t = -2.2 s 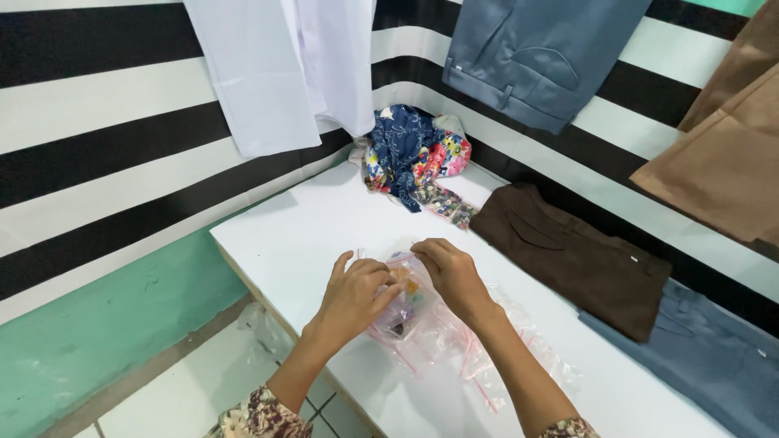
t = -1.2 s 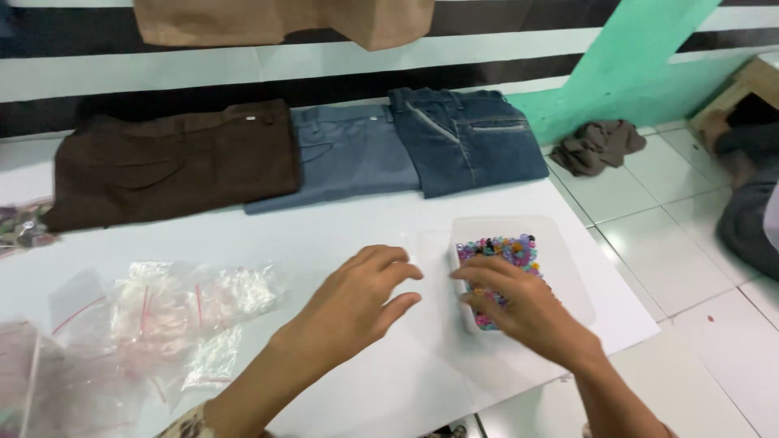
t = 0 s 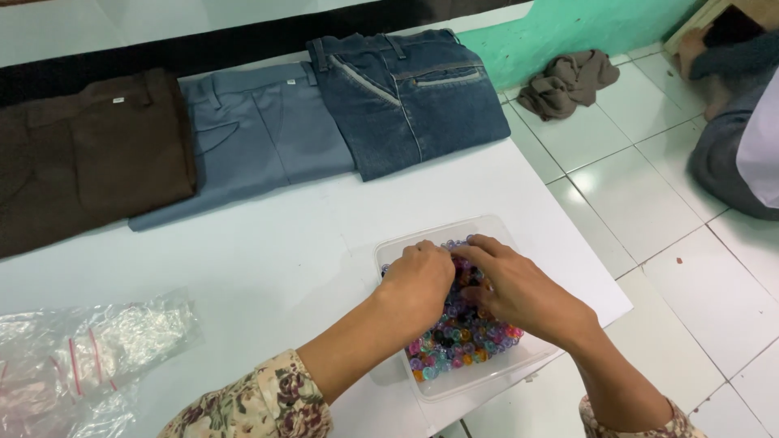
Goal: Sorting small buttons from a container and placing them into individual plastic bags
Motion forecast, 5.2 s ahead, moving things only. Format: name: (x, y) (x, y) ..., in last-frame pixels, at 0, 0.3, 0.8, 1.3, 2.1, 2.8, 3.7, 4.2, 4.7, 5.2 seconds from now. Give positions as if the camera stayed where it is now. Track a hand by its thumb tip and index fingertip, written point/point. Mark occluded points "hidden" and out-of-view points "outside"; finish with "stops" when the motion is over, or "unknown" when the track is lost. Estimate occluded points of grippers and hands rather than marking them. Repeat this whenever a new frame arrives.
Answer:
pink button: hidden hidden hidden hidden hidden hidden (324, 324) (253, 338) stops
pink button: hidden hidden hidden hidden hidden hidden (389, 346) (279, 340) (278, 335) (277, 331)
left hand: (425, 288)/(429, 269) (426, 356)/(430, 308) (415, 325)/(433, 274) (418, 304)/(417, 267) (410, 320)/(435, 290) (406, 312)/(418, 318) (323, 330)/(323, 324) (253, 341)/(248, 342) (263, 338)/(261, 325) (387, 297)/(398, 314)
right hand: (476, 296)/(451, 254) (470, 322)/(445, 283) (470, 321)/(452, 267) (470, 304)/(443, 256) (480, 341)/(449, 281) (466, 312)/(457, 296) (388, 350)/(376, 333) (272, 349)/(264, 337) (272, 366)/(265, 341) (430, 311)/(424, 302)

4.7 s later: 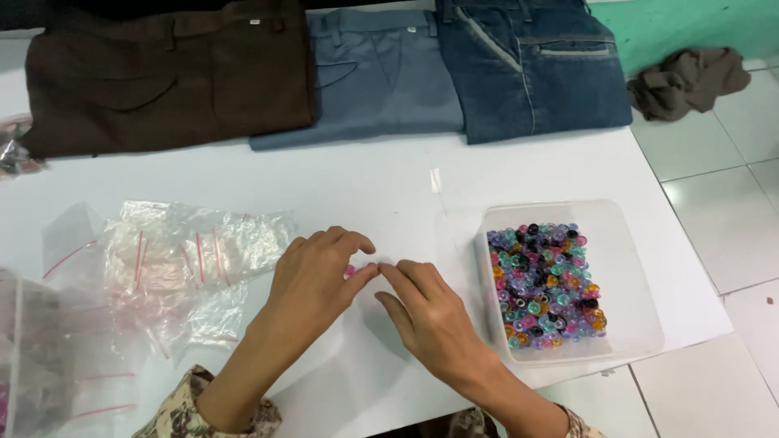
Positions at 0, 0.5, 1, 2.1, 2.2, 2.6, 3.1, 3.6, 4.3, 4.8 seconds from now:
pink button: hidden hidden hidden hidden hidden hidden hidden hidden (478, 299) (372, 315)
left hand: (374, 266)/(369, 255) (493, 256)/(501, 275) (498, 263)/(498, 268) (333, 293)/(337, 299) (331, 296)/(337, 301) (371, 288)/(367, 273) (483, 287)/(492, 295) (497, 307)/(501, 298) (340, 315)/(335, 318) (348, 313)/(340, 319)
right hand: (382, 293)/(383, 268) (538, 279)/(532, 268) (532, 274)/(531, 264) (377, 293)/(371, 284) (379, 292)/(373, 286) (398, 331)/(391, 309) (524, 277)/(525, 286) (532, 288)/(529, 282) (487, 306)/(488, 293) (380, 313)/(378, 311)

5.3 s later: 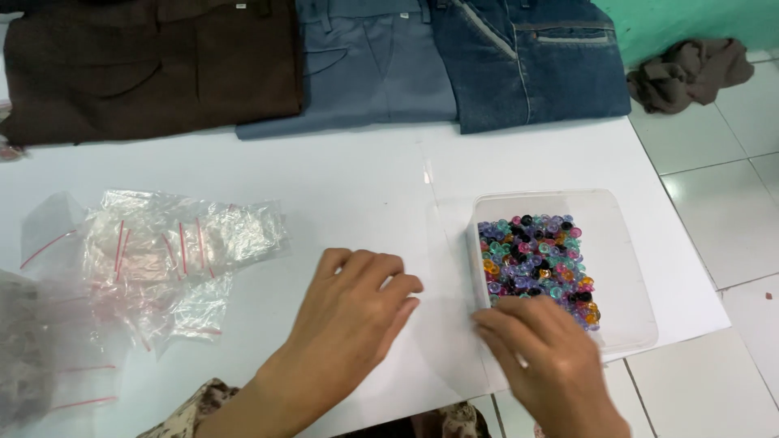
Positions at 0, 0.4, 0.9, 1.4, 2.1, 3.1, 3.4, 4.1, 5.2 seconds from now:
pink button: hidden hidden hidden (466, 362) (363, 336) stops
left hand: (412, 300)/(415, 290) (500, 296)/(502, 302) (496, 291)/(501, 294) (350, 335)/(345, 327) (347, 349)/(338, 324) (505, 306)/(500, 299) (502, 300)/(497, 298) (488, 293)/(496, 286) (346, 370)/(337, 365)
right hand: (476, 335)/(478, 318) (523, 318)/(528, 313) (537, 304)/(538, 293) (462, 378)/(461, 355) (364, 343)/(360, 328) (545, 293)/(535, 291) (533, 292)/(539, 293) (534, 289)/(536, 278) (367, 364)/(369, 353)

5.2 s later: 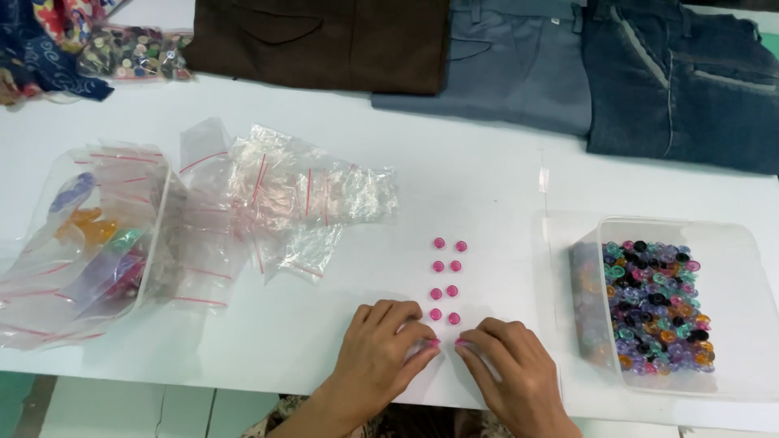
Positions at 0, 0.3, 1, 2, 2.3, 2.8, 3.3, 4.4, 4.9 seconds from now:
small clear zip bag: hidden hidden hidden (421, 220) (425, 217) (433, 241) (421, 250) stops
pink button: (460, 344) (450, 334) stops
left hand: (436, 346)/(428, 338) (432, 345)/(426, 329) (307, 287)/(309, 283) (408, 220)/(423, 216) (442, 213)/(425, 216) (438, 253)/(439, 222) (431, 280)/(447, 229) (437, 269)/(443, 215) (436, 275)/(445, 222)
right hand: (460, 346)/(466, 336) (454, 343)/(458, 327) (387, 245)/(381, 229) (456, 255)/(446, 243) (478, 242)/(480, 214) (437, 256)/(439, 255) (442, 268)/(435, 263) (462, 247)/(460, 230) (464, 247)/(466, 229)

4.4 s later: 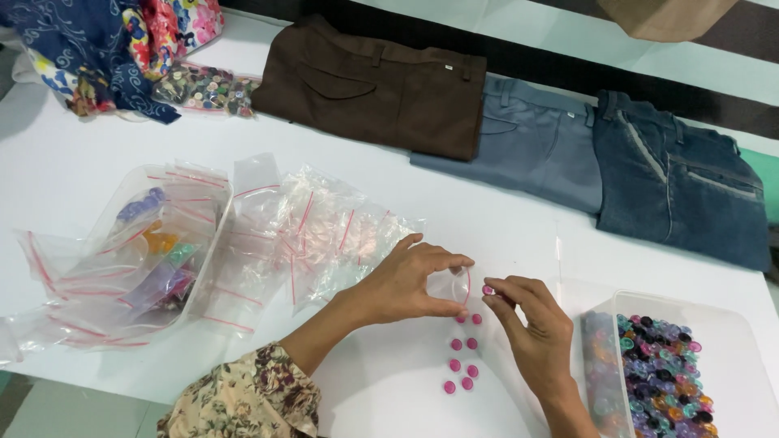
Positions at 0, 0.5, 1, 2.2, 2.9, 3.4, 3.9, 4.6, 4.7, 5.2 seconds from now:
small clear zip bag: (449, 287) (450, 292) (446, 280) (454, 294) (445, 270) (459, 288) (460, 297) (439, 308) (445, 311) (447, 310)
pink button: (461, 318) (461, 318) (461, 318) (486, 300) hidden hidden hidden hidden hidden hidden
pink button: (471, 343) (471, 343) (471, 343) (471, 343) (486, 324) (497, 308) hidden hidden hidden hidden
left hand: (466, 317)/(472, 267) (466, 322)/(473, 275) (461, 304)/(470, 260) (469, 323)/(478, 276) (462, 291)/(470, 252) (473, 321)/(484, 268) (474, 326)/(485, 279) (459, 292)/(470, 262) (443, 327)/(471, 277) (442, 332)/(459, 292)
right hand: (489, 299)/(489, 283) (491, 299)/(495, 283) (479, 313)/(474, 294) (487, 308)/(486, 291) (459, 339)/(449, 340) (502, 314)/(496, 303) (495, 313)/(492, 297) (468, 372)/(458, 362) (465, 372)/(448, 357) (463, 366)/(449, 366)

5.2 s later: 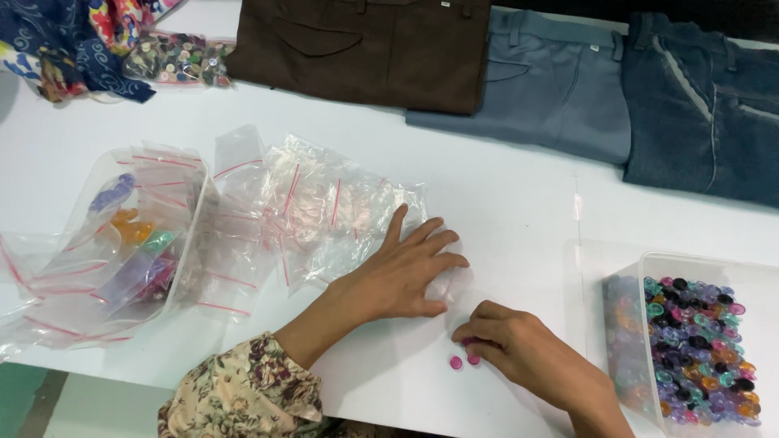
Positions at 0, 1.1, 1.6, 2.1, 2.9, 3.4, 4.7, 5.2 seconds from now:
small clear zip bag: (450, 286) (464, 285) (441, 224) (471, 266) (467, 259) (482, 263) (519, 244) (518, 250)
pink button: (473, 358) (473, 358) (470, 363) (515, 294) hidden hidden hidden hidden
left hand: (445, 309)/(463, 265) (476, 317)/(495, 265) (458, 244)/(467, 196) (489, 290)/(494, 239) (487, 284)/(489, 233) (491, 277)/(486, 230) (492, 284)/(485, 281) (495, 289)/(491, 286)
right hand: (468, 345)/(454, 345) (506, 308)/(499, 288) (456, 373)/(449, 372) (506, 305)/(506, 289) (525, 294)/(527, 269) (487, 276)/(491, 269) (517, 264)/(515, 273) (508, 272)/(508, 280)

